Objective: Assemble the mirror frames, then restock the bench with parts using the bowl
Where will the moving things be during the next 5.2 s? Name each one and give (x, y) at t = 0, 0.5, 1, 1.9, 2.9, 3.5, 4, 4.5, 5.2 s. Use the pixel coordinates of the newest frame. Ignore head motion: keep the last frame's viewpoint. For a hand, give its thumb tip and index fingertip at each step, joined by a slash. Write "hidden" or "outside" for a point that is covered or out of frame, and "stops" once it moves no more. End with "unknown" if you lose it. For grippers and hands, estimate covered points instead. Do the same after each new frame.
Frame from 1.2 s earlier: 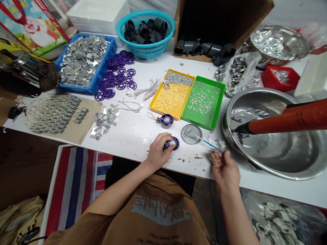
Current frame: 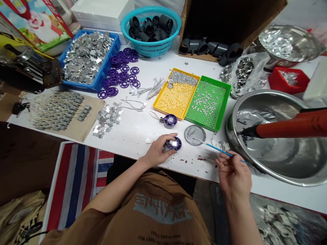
blue glue brush: (220, 150) (204, 153) (204, 148) (185, 145) (177, 137) (185, 140) (186, 142) (179, 142) (211, 136)
right hand: (235, 155)/(227, 153) (213, 158)/(208, 152) (210, 152)/(203, 148) (192, 147)/(187, 149) (180, 139)/(179, 143) (184, 140)/(183, 144) (185, 142)/(184, 145) (187, 146)/(182, 152) (214, 137)/(207, 139)

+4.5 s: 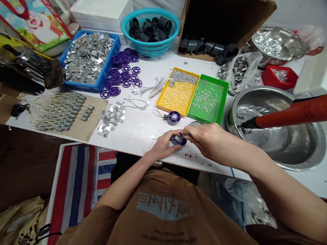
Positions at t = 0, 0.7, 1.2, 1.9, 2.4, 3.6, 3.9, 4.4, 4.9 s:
blue glue brush: (188, 135) (219, 127) (235, 141) (240, 145) (243, 145) (223, 148) (221, 144) (223, 142) (212, 146)
left hand: (183, 147)/(181, 136) (182, 145)/(182, 134) (186, 141)/(187, 136) (185, 140)/(188, 136) (187, 137)/(188, 138) (207, 163)/(204, 150) (207, 163)/(203, 151) (194, 146)/(187, 134) (188, 143)/(181, 130)
right hand: (196, 138)/(192, 144) (222, 127)/(215, 130) (246, 138)/(239, 139) (254, 144)/(244, 144) (255, 144)/(246, 143) (232, 152)/(227, 149) (234, 145)/(226, 146) (239, 145)/(230, 145) (220, 148)/(216, 144)

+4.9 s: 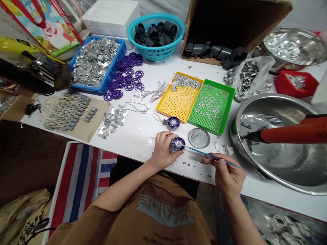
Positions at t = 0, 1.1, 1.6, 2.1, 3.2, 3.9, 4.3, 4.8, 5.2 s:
blue glue brush: (211, 157) (212, 157) (210, 154) (210, 159) (209, 163) (213, 151) (218, 157) (212, 158) (212, 158)
right hand: (219, 161)/(215, 155) (220, 162)/(216, 157) (216, 158)/(211, 154) (216, 165)/(212, 158) (216, 170)/(213, 164) (223, 151)/(218, 150) (225, 167)/(226, 162) (203, 124)/(202, 118) (178, 95)/(179, 88)

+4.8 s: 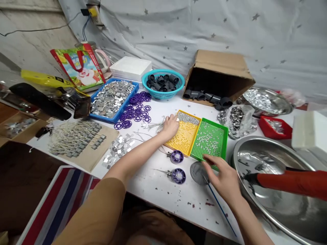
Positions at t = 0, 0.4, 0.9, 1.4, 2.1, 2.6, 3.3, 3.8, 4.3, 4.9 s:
small round mirror: hidden (172, 124) (149, 161) (157, 160) (180, 175) stops
small round mirror: hidden (180, 127) (181, 133) (182, 132) (196, 158) (197, 161) (192, 159) (194, 161) (180, 155) (179, 155)
left hand: (177, 125)/(177, 126) (177, 126)/(177, 126) (151, 162)/(154, 160) (160, 164)/(160, 160) (183, 183)/(182, 173) (174, 186)/(183, 179) (175, 182)/(183, 180) (174, 181)/(183, 178) (173, 174)/(177, 163) (174, 166)/(182, 159)
right hand: (206, 164)/(204, 157) (181, 130)/(181, 124) (182, 129)/(181, 133) (180, 134)/(181, 133) (194, 160)/(197, 156) (196, 163)/(198, 158) (194, 164)/(193, 159) (197, 165)/(195, 160) (181, 158)/(179, 153) (195, 161)/(193, 155)

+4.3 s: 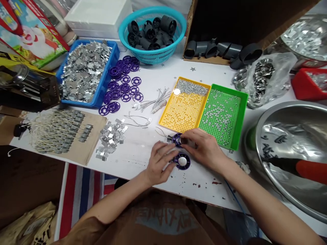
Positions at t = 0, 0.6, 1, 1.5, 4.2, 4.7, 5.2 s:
purple round mirror frame: (182, 161) (182, 161) (182, 161) (162, 176) hidden hidden hidden
purple round mirror frame: (178, 140) (178, 140) (182, 141) (128, 185) hidden hidden hidden
small round mirror: (182, 161) (182, 161) (182, 161) (159, 182) hidden hidden hidden
large steel bowl: (300, 161) (300, 161) (300, 161) hidden (299, 153) (284, 201) (273, 237)
orange electric screwdriver: (305, 169) (305, 169) (305, 169) hidden (285, 149) (236, 130) (232, 121)
left hand: (174, 163)/(179, 152) (176, 152)/(185, 143) (182, 150)/(187, 143) (131, 187)/(134, 182) outside/(321, 159) outside/(281, 134) (320, 202)/(318, 183)
right hand: (184, 143)/(181, 138) (202, 147)/(200, 139) (196, 171)/(198, 156) (158, 187)/(159, 171) outside unknown

